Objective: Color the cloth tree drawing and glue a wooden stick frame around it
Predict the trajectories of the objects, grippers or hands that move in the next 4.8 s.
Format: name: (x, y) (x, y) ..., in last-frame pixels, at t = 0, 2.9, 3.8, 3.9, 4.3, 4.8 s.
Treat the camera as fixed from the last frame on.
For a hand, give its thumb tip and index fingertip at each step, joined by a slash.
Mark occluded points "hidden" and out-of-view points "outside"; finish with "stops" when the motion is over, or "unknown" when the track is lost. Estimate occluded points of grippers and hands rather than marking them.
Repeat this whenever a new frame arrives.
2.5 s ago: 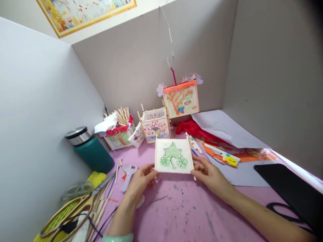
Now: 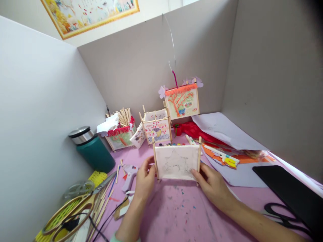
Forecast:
cloth panel with green tree drawing and wooden sticks: (177, 163) (173, 175) stops
cloth panel with branch and orange flowers drawing: hidden (121, 159) (118, 160) (123, 160) (148, 169) (184, 151)
cloth panel with red blossom drawing: (138, 137) (160, 156) (138, 139) (139, 140) (142, 143) (142, 143)
left hand: (156, 164)/(156, 157) (104, 160)/(106, 154) (100, 162)/(103, 155) (103, 161)/(106, 155) (130, 158)/(133, 156) (158, 168)/(159, 167)
right hand: (194, 170)/(195, 174) (172, 157)/(175, 165) (137, 150)/(141, 154) (140, 152)/(142, 154) (161, 165)/(164, 174) (194, 158)/(198, 167)

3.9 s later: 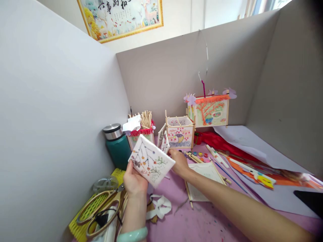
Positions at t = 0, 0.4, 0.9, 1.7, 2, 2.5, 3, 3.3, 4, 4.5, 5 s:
cloth panel with green tree drawing and wooden sticks: (206, 176) (206, 176) (206, 176) (212, 190) (216, 192) (217, 191) (204, 178) (193, 166) (202, 155) stops
cloth panel with branch and orange flowers drawing: (151, 161) (179, 173) (215, 161) (218, 157) (215, 158) (218, 154) (211, 162) (207, 170) (204, 175) stops
cloth panel with red blossom drawing: (165, 143) (171, 147) stops
left hand: (133, 159)/(135, 153) (162, 159)/(162, 159) (188, 175)/(186, 173) (186, 181)/(182, 171) (190, 182)/(188, 178) (189, 180)/(189, 171) (187, 169)/(181, 160) (185, 169)/(182, 162) stops
right hand: (165, 156)/(166, 158) (197, 171)/(197, 182) (231, 170)/(235, 181) (232, 169)/(234, 179) (230, 171)/(231, 180) (235, 171)/(233, 178) (232, 172)/(233, 181) (229, 173)/(236, 184) (227, 177)/(229, 180) (227, 178)/(234, 185) (227, 178)/(232, 184)

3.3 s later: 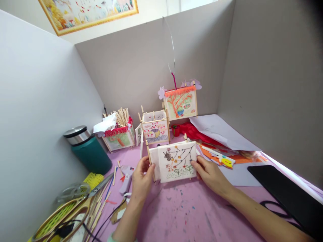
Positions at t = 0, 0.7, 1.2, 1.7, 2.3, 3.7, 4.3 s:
cloth panel with green tree drawing and wooden sticks: (155, 161) (165, 149) (166, 149) (165, 149) (163, 166) (174, 174) (173, 174)
cloth panel with branch and orange flowers drawing: (178, 161) (175, 166) (175, 166) (175, 167) (189, 171) hidden (197, 151)
left hand: (154, 164)/(152, 157) (152, 163)/(152, 159) (152, 163)/(152, 159) (153, 163)/(153, 159) (163, 172)/(161, 173) (165, 176)/(161, 176) (161, 179)/(159, 177)
right hand: (193, 162)/(198, 171) (191, 166)/(194, 168) (190, 167)/(196, 172) (190, 167)/(195, 171) (199, 154)/(191, 151) unknown

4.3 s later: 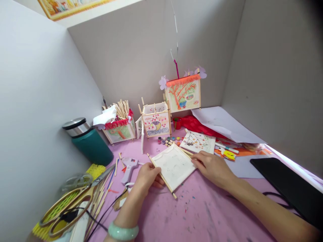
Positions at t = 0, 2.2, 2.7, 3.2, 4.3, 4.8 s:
cloth panel with green tree drawing and wooden sticks: (174, 166) hidden hidden (177, 169) (183, 176) (177, 173)
lilac hot glue gun: (129, 169) hidden (119, 145) (191, 112) (219, 146) (190, 156)
crumpled white scrap: (129, 189) (129, 189) (109, 186) hidden (114, 164) (114, 164)

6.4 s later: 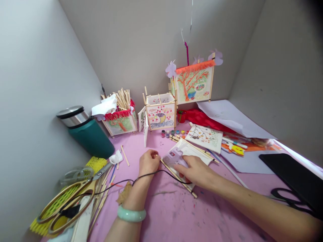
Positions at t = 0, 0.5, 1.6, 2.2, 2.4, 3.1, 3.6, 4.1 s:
lilac hot glue gun: (175, 159) (174, 159) (178, 161) (181, 164) (183, 166) (190, 172) (195, 177) (200, 181)
right hand: (176, 164)/(180, 172) (175, 163)/(179, 168) (180, 166)/(183, 170) (184, 170)/(188, 175) (186, 172)/(190, 178) (192, 179)/(197, 183) (199, 184)/(205, 193) (203, 189)/(211, 198)

